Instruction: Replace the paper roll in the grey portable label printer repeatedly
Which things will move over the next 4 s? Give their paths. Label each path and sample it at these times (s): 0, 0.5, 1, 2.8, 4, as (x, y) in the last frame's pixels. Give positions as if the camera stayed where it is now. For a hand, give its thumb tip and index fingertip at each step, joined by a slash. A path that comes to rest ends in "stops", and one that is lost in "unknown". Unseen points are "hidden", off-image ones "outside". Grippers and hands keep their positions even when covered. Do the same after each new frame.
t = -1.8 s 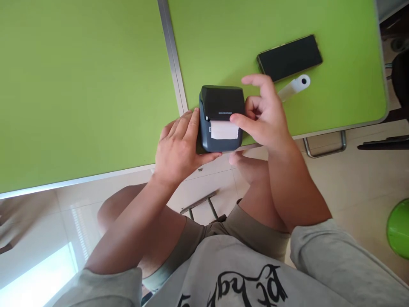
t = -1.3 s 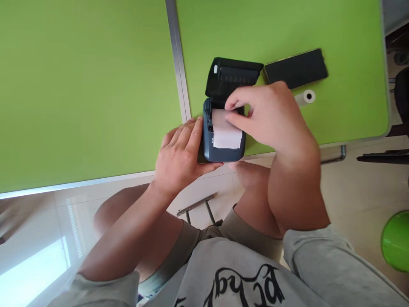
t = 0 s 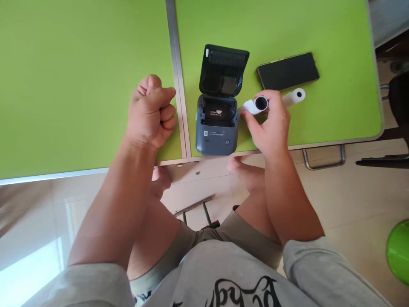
white paper roll with narrow core: (295, 96) (295, 96) (290, 100) (212, 119) hidden
left hand: (183, 91)/(146, 99) (196, 106)/(152, 117) (199, 116)/(166, 126) (211, 131)/(183, 127) (211, 113)/(180, 122)
right hand: (243, 113)/(249, 101) (292, 107)/(312, 82) (278, 105)/(285, 83) (222, 120)/(227, 138) (224, 119)/(243, 135)

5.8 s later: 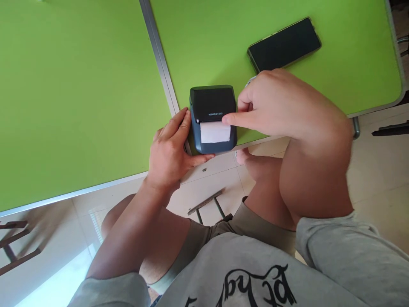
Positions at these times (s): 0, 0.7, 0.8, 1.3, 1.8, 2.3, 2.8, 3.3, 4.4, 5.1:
white paper roll with wide black core: hidden hidden hidden hidden (251, 92) (251, 92) (251, 92) (252, 92) (216, 101) (215, 103)
white paper roll with narrow core: hidden (215, 112) (213, 112) (213, 113) (351, 1) (303, 78) (292, 74) stops
right hand: (228, 118)/(256, 123) (220, 93)/(217, 105) (221, 106)/(217, 115) (214, 109)/(209, 109) (320, 25)/outside (277, 84)/(290, 85) (278, 87)/(294, 59) (240, 102)/(246, 67) (219, 105)/(214, 105) (217, 107)/(218, 110)

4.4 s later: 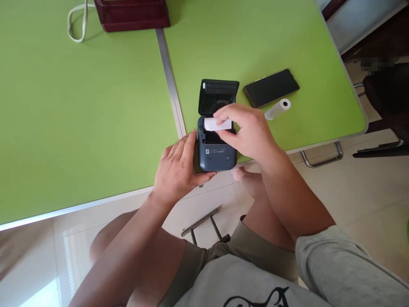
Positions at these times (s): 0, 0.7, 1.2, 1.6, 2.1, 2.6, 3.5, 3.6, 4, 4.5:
white paper roll with wide black core: (218, 125) (218, 126) (216, 136) (218, 139) hidden hidden hidden hidden hidden hidden
left hand: (217, 172)/(196, 132) (217, 173)/(196, 131) (213, 172)/(210, 139) (215, 170)/(214, 148) (215, 170)/(212, 150) (211, 171)/(208, 138) (220, 173)/(197, 133) stops
right hand: (221, 128)/(217, 128) (219, 129)/(220, 132) (220, 150)/(224, 156) (232, 118)/(238, 91) (239, 117)/(232, 105) (218, 134)/(216, 118) (216, 139)/(210, 117) (215, 139)/(209, 117) (225, 129)/(213, 113) (223, 148)/(213, 116)

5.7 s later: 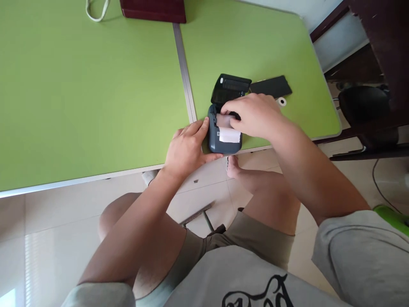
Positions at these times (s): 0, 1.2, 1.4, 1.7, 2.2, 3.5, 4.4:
white paper roll with wide black core: (226, 122) (248, 100) (245, 103) (247, 100) stops
white paper roll with narrow core: (281, 102) (281, 102) (281, 102) (281, 102) (274, 107) (265, 85) (267, 82)
left hand: (224, 155)/(209, 118) (226, 154)/(208, 117) (225, 154)/(209, 118) (225, 154)/(208, 117) (223, 156)/(208, 117) (255, 98)/(241, 97) (252, 83)/(243, 108)
right hand: (220, 122)/(222, 118) (238, 106)/(241, 98) (235, 109)/(238, 95) (256, 108)/(261, 85) (262, 118)/(268, 93) (240, 111)/(252, 83) (243, 115)/(251, 106)

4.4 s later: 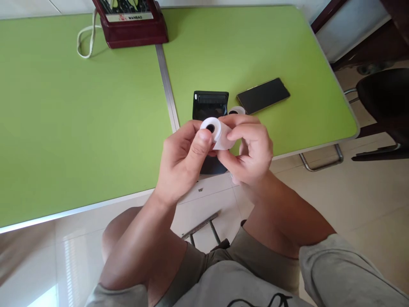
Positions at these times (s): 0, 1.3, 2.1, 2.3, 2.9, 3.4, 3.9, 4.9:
left hand: (205, 127)/(215, 139) (211, 159)/(195, 116) (210, 160)/(195, 117) (207, 147)/(200, 122) (206, 147)/(196, 122) (218, 175)/(193, 134) (216, 175)/(196, 138) (222, 175)/(198, 137)
right hand: (221, 142)/(221, 138) (216, 150)/(218, 151) (224, 127)/(245, 146) (217, 138)/(240, 148) (216, 137)/(237, 147) (217, 137)/(237, 148) (215, 146)/(233, 148) (216, 157)/(236, 149)

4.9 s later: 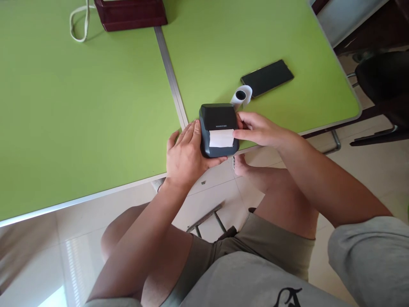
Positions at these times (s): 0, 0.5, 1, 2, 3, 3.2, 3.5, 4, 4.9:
white paper roll with wide black core: (239, 97) (239, 97) (239, 97) (239, 97) (241, 98) (246, 106) (243, 112) (241, 110) (219, 115)
white paper roll with narrow core: hidden hidden (223, 121) (288, 119) (283, 99) stops
right hand: (226, 135)/(244, 129) (233, 123)/(245, 122) (229, 108)/(225, 106) (270, 119)/(283, 116) (235, 108)/(233, 85) (241, 116)/(244, 96) (242, 121)/(240, 106) (240, 118)/(244, 107) (222, 118)/(222, 117)

